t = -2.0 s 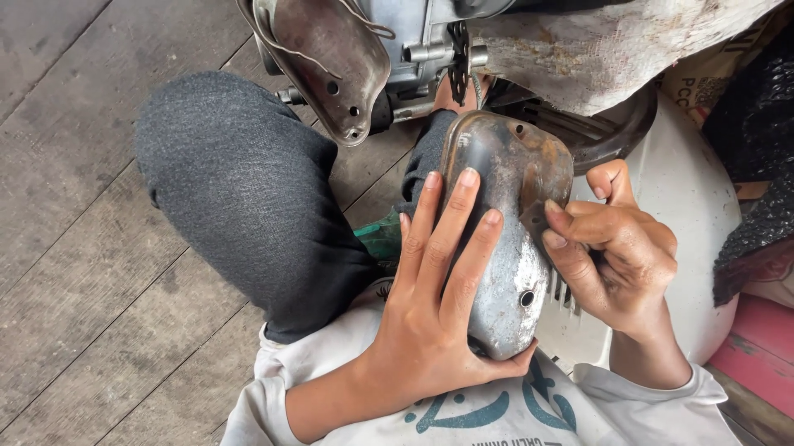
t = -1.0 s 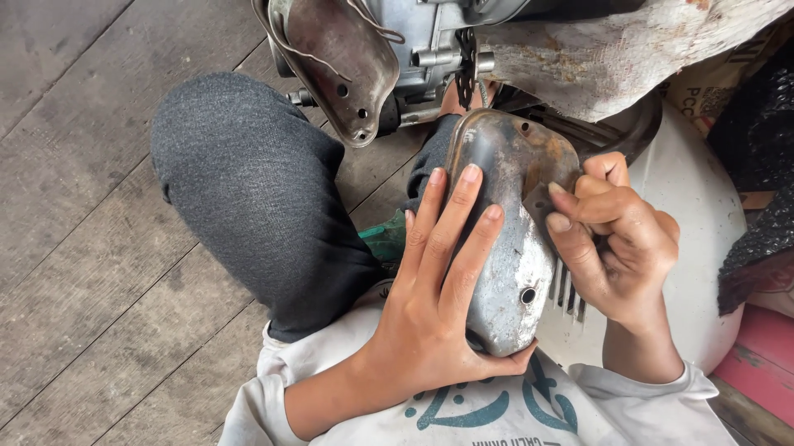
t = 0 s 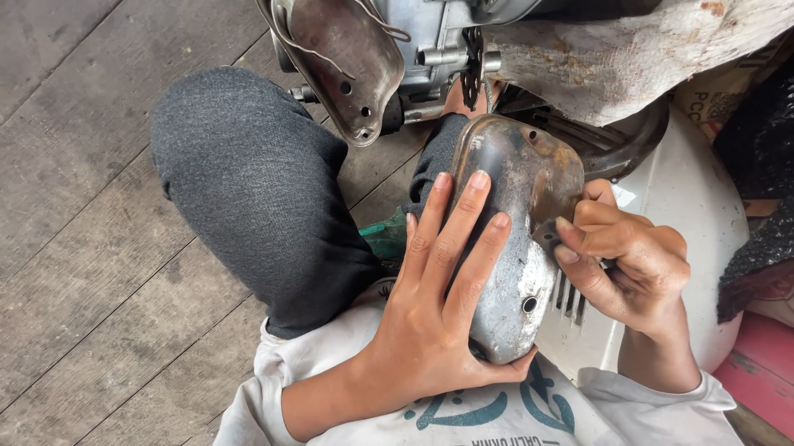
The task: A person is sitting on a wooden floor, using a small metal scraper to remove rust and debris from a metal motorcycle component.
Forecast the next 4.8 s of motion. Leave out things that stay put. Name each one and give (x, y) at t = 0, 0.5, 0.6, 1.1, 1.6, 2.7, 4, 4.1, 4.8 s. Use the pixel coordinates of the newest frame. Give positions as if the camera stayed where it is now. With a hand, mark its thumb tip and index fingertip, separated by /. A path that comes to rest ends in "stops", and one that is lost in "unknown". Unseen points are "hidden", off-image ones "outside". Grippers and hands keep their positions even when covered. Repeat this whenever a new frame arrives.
small flat metal scraper: (551, 237) (548, 232) (549, 233) (546, 219) (543, 221) (541, 239) (538, 219) stops
right hand: (559, 247)/(567, 252) (555, 244)/(564, 248) (557, 242)/(567, 241) (558, 234)/(565, 229) (551, 236)/(561, 242) (553, 250)/(558, 252) (547, 229)/(553, 231) (546, 234)/(557, 243) (554, 223)/(561, 220)

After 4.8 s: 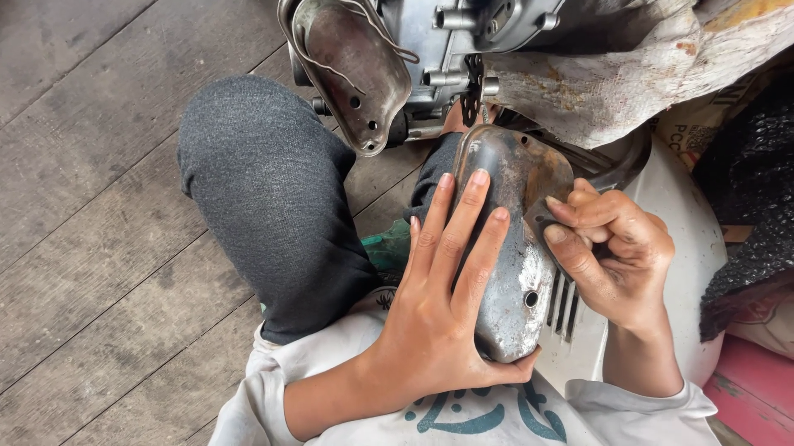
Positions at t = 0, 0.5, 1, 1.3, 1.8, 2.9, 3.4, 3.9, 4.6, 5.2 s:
small flat metal scraper: (542, 221) (541, 223) (537, 240) (536, 220) (536, 234) (526, 239) (531, 231) (533, 226) (533, 224) (527, 255)
right hand: (552, 228)/(558, 224) (544, 234)/(557, 230) (539, 250)/(556, 258) (541, 232)/(549, 225) (540, 248)/(561, 260) (532, 247)/(546, 251) (539, 247)/(547, 243) (542, 235)/(549, 235) (542, 232)/(551, 236) (536, 264)/(546, 267)

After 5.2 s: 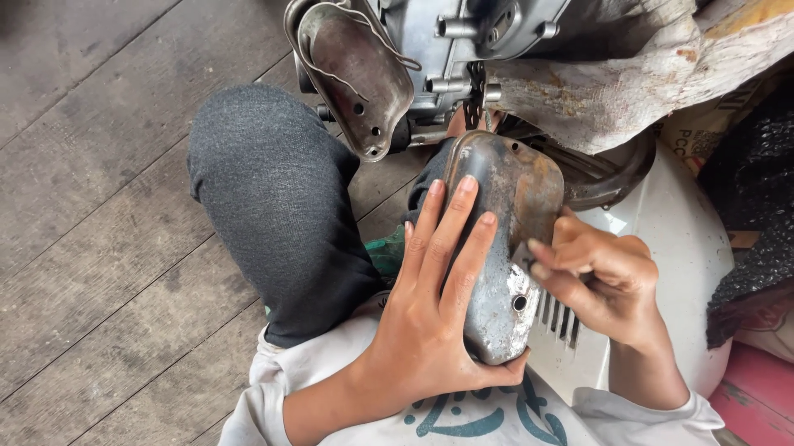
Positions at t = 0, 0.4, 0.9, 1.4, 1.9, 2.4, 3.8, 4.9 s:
rusty metal muffler cover: (501, 243) (506, 244) (506, 247) (507, 243) (507, 244) (506, 242) (506, 237) (506, 227)
small flat metal scraper: (527, 258) (593, 251) (587, 230) (586, 223) (609, 222) (631, 233) (535, 237) (538, 240)
left hand: (528, 349)/(493, 216) (532, 347)/(499, 214) (495, 293)/(508, 235) (535, 314)/(509, 230) (534, 316)/(509, 231) (546, 329)/(504, 230) (534, 338)/(499, 211) (536, 332)/(499, 203)
right hand: (536, 267)/(546, 271) (592, 249)/(616, 242) (595, 220)/(594, 205) (598, 214)/(594, 191) (621, 224)/(599, 232) (641, 225)/(674, 188) (540, 259)/(543, 232) (548, 251)/(552, 227)

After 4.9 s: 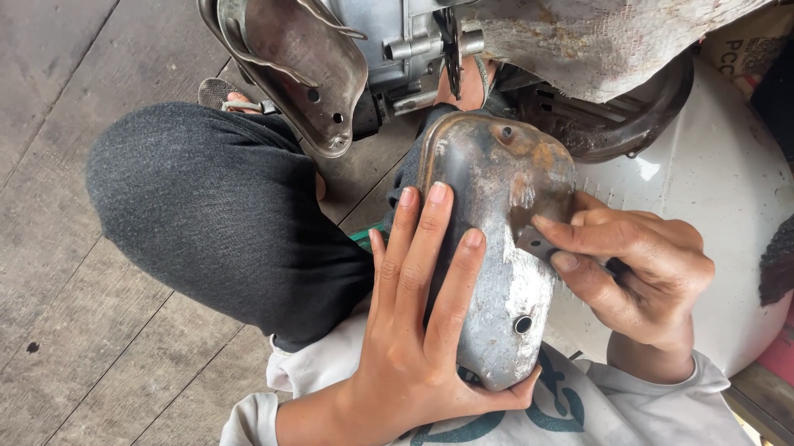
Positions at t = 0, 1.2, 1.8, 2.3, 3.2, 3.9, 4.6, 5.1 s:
small flat metal scraper: (541, 244) (539, 257) (540, 262) (545, 253) (541, 251) (539, 248) (543, 259) (541, 255)
right hand: (554, 255)/(556, 229) (550, 276)/(552, 262) (553, 280)/(557, 277) (556, 267)/(558, 260) (554, 266)/(555, 255) (550, 266)/(556, 258) (554, 275)/(555, 260) (551, 279)/(550, 266)

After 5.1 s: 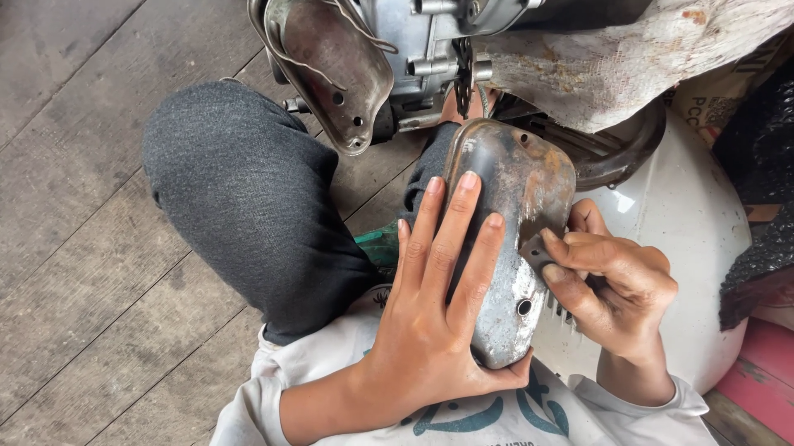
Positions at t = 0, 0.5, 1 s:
right hand: (546, 275)/(547, 260) (552, 258)/(554, 253) (552, 271)/(553, 263)

